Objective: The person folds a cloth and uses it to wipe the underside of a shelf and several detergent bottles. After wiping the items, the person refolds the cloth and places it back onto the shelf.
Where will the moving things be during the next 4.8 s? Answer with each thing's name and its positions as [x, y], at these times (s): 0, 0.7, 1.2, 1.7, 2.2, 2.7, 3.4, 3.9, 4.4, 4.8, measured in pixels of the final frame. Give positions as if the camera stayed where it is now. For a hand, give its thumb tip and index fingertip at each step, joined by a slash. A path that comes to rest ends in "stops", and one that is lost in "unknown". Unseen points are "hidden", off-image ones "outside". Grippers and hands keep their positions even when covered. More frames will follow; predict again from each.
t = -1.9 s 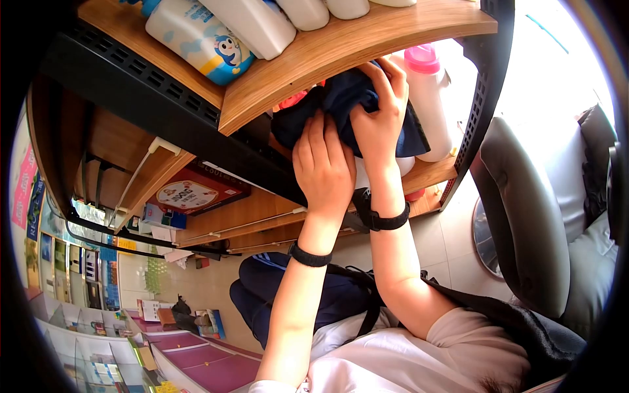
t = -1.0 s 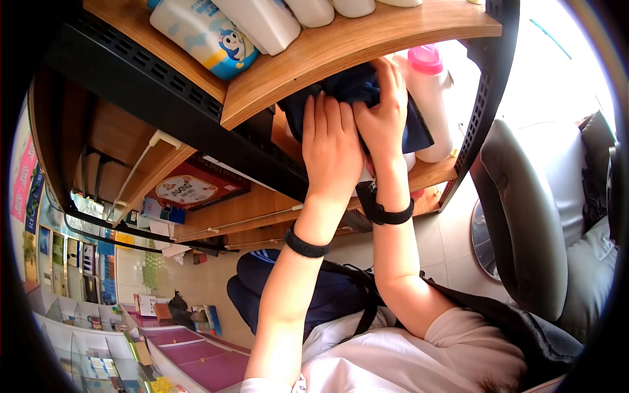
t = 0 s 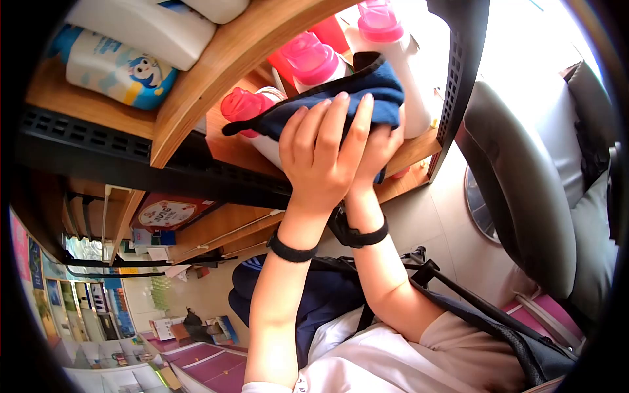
dark blue cloth: [349, 90] [356, 95] [361, 98] [329, 94] [343, 98] [370, 144] [287, 142] [302, 150] [324, 174] [334, 180]
left hand: [350, 120]/[366, 96] [320, 104]/[333, 79] [335, 107]/[343, 74] [304, 117]/[294, 90] [351, 131]/[346, 102] [361, 171]/[365, 145] [288, 165]/[272, 141] [313, 187]/[303, 159] [325, 203]/[322, 176] [339, 206]/[331, 190]
right hand: [381, 110]/[374, 95] [384, 89]/[377, 74] [391, 97]/[389, 81] [361, 91]/[352, 66] [379, 92]/[369, 78] [393, 130]/[384, 123] [308, 128]/[299, 101] [327, 156]/[323, 140] [345, 167]/[347, 161] [346, 171]/[347, 163]

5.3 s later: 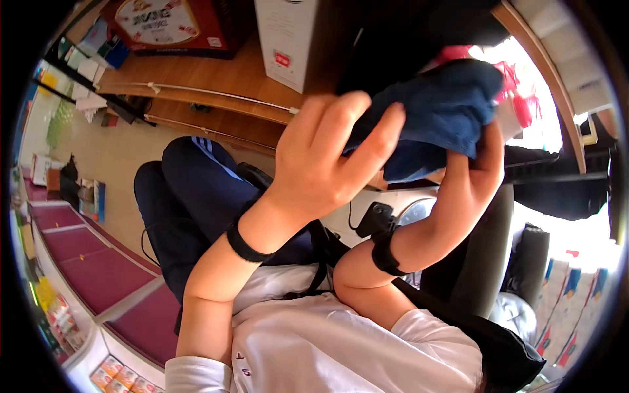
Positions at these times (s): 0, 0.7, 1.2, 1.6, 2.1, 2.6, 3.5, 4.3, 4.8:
dark blue cloth: [432, 118] [351, 101] [337, 113] [272, 103] [188, 115] [141, 82] [163, 94] [224, 108] [179, 90]
left hand: [353, 124]/[395, 104] [307, 112]/[305, 92] [293, 128]/[293, 111] [219, 113]/[219, 85] [148, 85]/[153, 75] [103, 72]/[106, 66] [141, 103]/[139, 95] [205, 117]/[201, 114] [165, 106]/[165, 101]
right hand: [451, 128]/[471, 99] [339, 96]/[395, 99] [342, 118]/[379, 106] [308, 107]/[315, 83] [215, 96]/[222, 88] [161, 57]/[172, 42] [185, 92]/[179, 81] [243, 118]/[235, 91] [196, 96]/[189, 83]

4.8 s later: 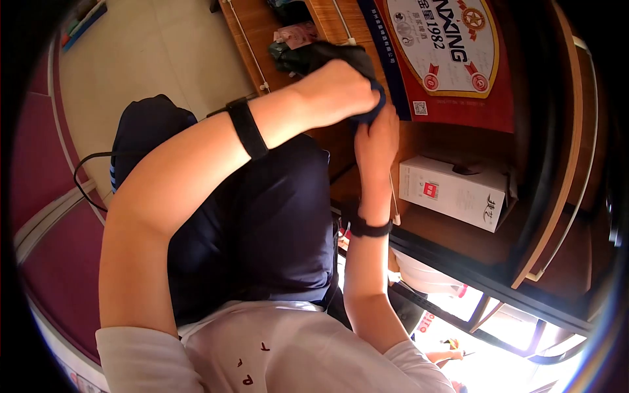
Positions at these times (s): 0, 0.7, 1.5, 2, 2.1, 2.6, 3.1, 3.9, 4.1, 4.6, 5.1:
dark blue cloth: [374, 103] [378, 154] [385, 79] [366, 57] [379, 82] [396, 151] [348, 82] [376, 115] [364, 111] [287, 104] [298, 94]
left hand: [352, 97]/[357, 93] [355, 137]/[363, 134] [366, 48]/[376, 39] [364, 87]/[368, 80] [369, 110]/[372, 102] [388, 115]/[391, 109] [341, 60]/[352, 50] [353, 115]/[360, 112] [351, 92]/[359, 90] [274, 56]/[277, 56] [289, 63]/[293, 62]
right hand: [365, 118]/[377, 102] [380, 164]/[391, 143] [405, 86]/[413, 57] [368, 96]/[372, 85] [374, 121]/[377, 112] [418, 159]/[431, 137] [358, 72]/[367, 50] [370, 155]/[373, 124] [367, 141]/[366, 112] [285, 115]/[294, 91] [318, 89]/[323, 80]

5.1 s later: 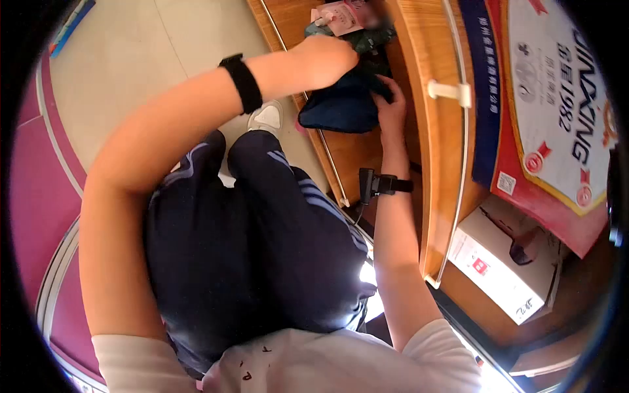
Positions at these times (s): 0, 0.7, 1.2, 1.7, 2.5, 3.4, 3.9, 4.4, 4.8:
dark blue cloth: [344, 103] [339, 105] [334, 102] [348, 112] [367, 140] [350, 171] [359, 164] [358, 159] [359, 154]
left hand: [335, 66]/[341, 62] [312, 119]/[312, 115] [307, 117]/[308, 111] [318, 131]/[314, 126] [343, 162]/[344, 141] [326, 179]/[323, 160] [328, 170]/[327, 159] stops
right hand: [369, 94]/[377, 81] [345, 110]/[361, 102] [331, 115]/[347, 99] [346, 121]/[365, 105] [370, 149]/[384, 143] [345, 180]/[352, 191] [367, 159]/[385, 164] [371, 164]/[364, 180] [379, 150]/[373, 165]

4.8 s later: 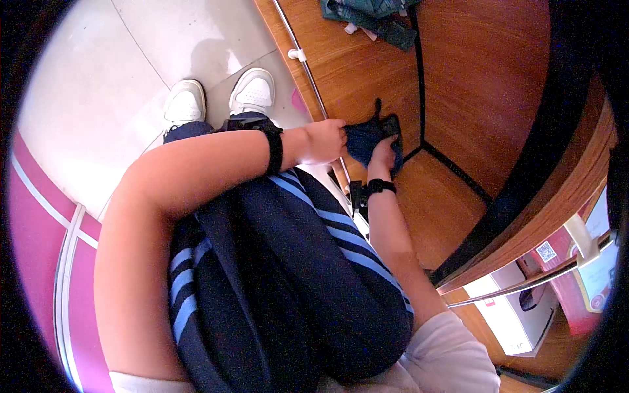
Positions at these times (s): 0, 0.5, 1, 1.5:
dark blue cloth: [371, 138] [383, 131] [352, 69] [374, 101]
left hand: [332, 166]/[334, 146] [336, 159]/[329, 144] [339, 140]/[324, 130] [326, 133]/[321, 127]
right hand: [393, 131]/[384, 144] [403, 114]/[415, 132] [366, 35]/[397, 37] [396, 92]/[405, 102]

